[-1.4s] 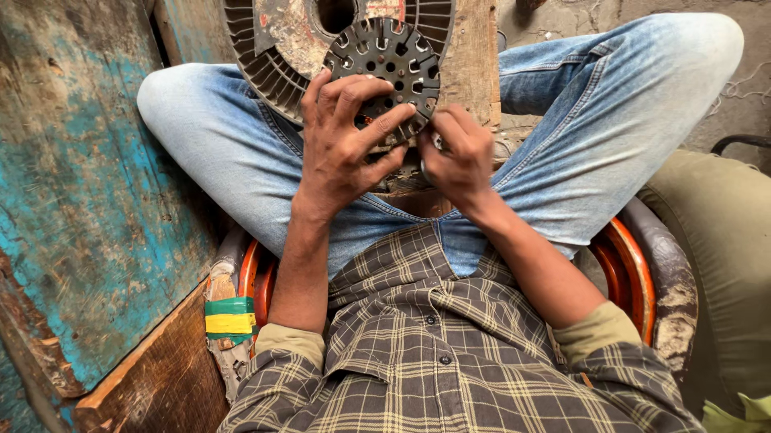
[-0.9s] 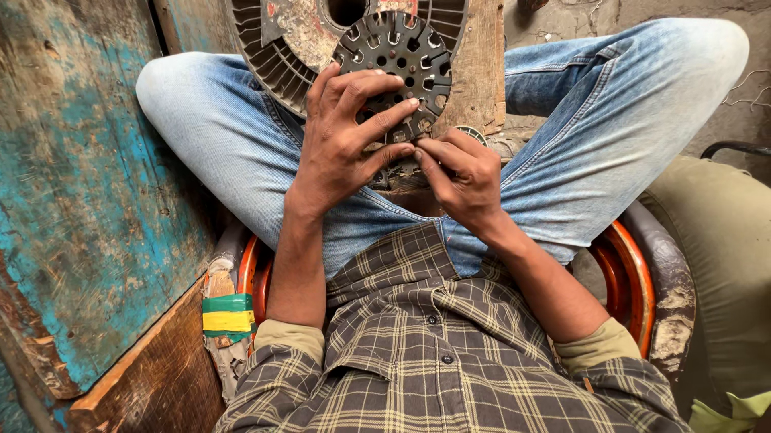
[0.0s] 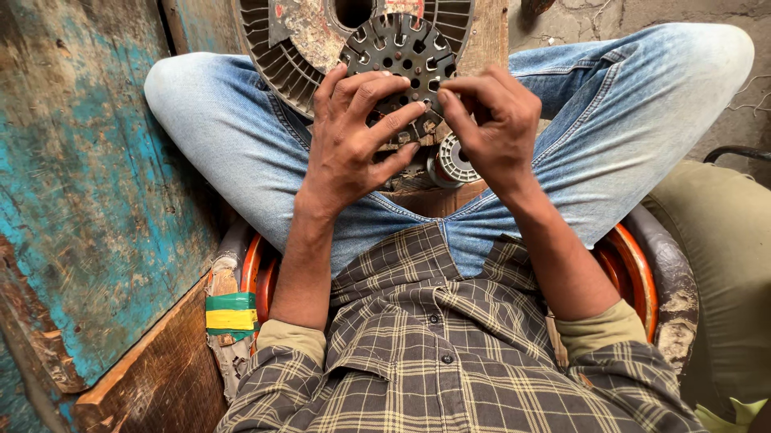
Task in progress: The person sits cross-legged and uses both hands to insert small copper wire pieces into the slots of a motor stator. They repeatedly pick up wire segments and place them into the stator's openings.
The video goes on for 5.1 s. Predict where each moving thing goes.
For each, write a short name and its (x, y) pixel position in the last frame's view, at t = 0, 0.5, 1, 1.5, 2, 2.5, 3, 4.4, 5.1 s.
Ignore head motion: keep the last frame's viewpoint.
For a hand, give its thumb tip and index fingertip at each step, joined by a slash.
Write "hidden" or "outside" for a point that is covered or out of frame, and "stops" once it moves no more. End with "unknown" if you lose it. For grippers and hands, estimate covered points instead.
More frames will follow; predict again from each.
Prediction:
thin copper wire: (436, 96) (440, 117) (428, 130) (415, 144) (414, 83) hidden hidden (431, 92) (435, 98)
left hand: (415, 150)/(422, 109) (415, 144)/(425, 109) (415, 150)/(420, 102) (415, 150)/(418, 106) (419, 151)/(412, 90) (418, 148)/(423, 109) (412, 143)/(418, 107) (421, 152)/(421, 108) (413, 137)/(427, 100)
right hand: (445, 92)/(448, 89) (446, 121)/(449, 118) (419, 148)/(417, 143) (417, 150)/(421, 145) (415, 83)/(430, 80) (437, 99)/(449, 96) (435, 123)/(434, 117) (439, 88)/(447, 84) (447, 119)/(454, 114)

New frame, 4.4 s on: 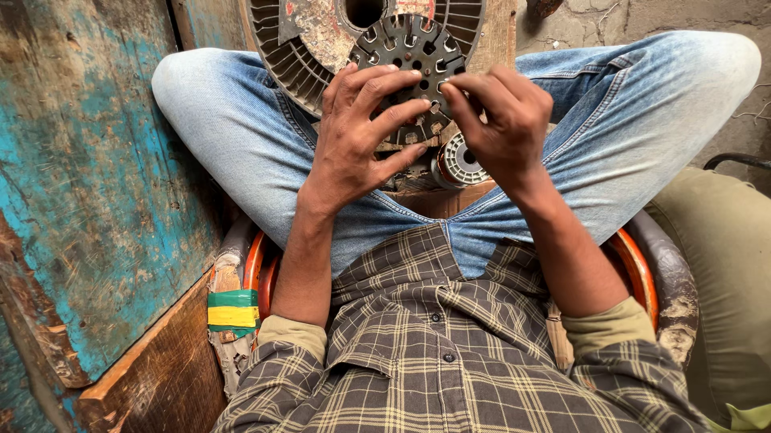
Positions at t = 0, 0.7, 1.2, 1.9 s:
thin copper wire: (437, 91) (441, 97) (443, 102) (441, 124)
left hand: (425, 151)/(427, 108) (418, 136)/(433, 100) (418, 143)/(428, 110) (424, 139)/(437, 107)
right hand: (445, 88)/(454, 84) (452, 119)/(460, 114) (450, 99)/(458, 93) (441, 130)/(443, 119)

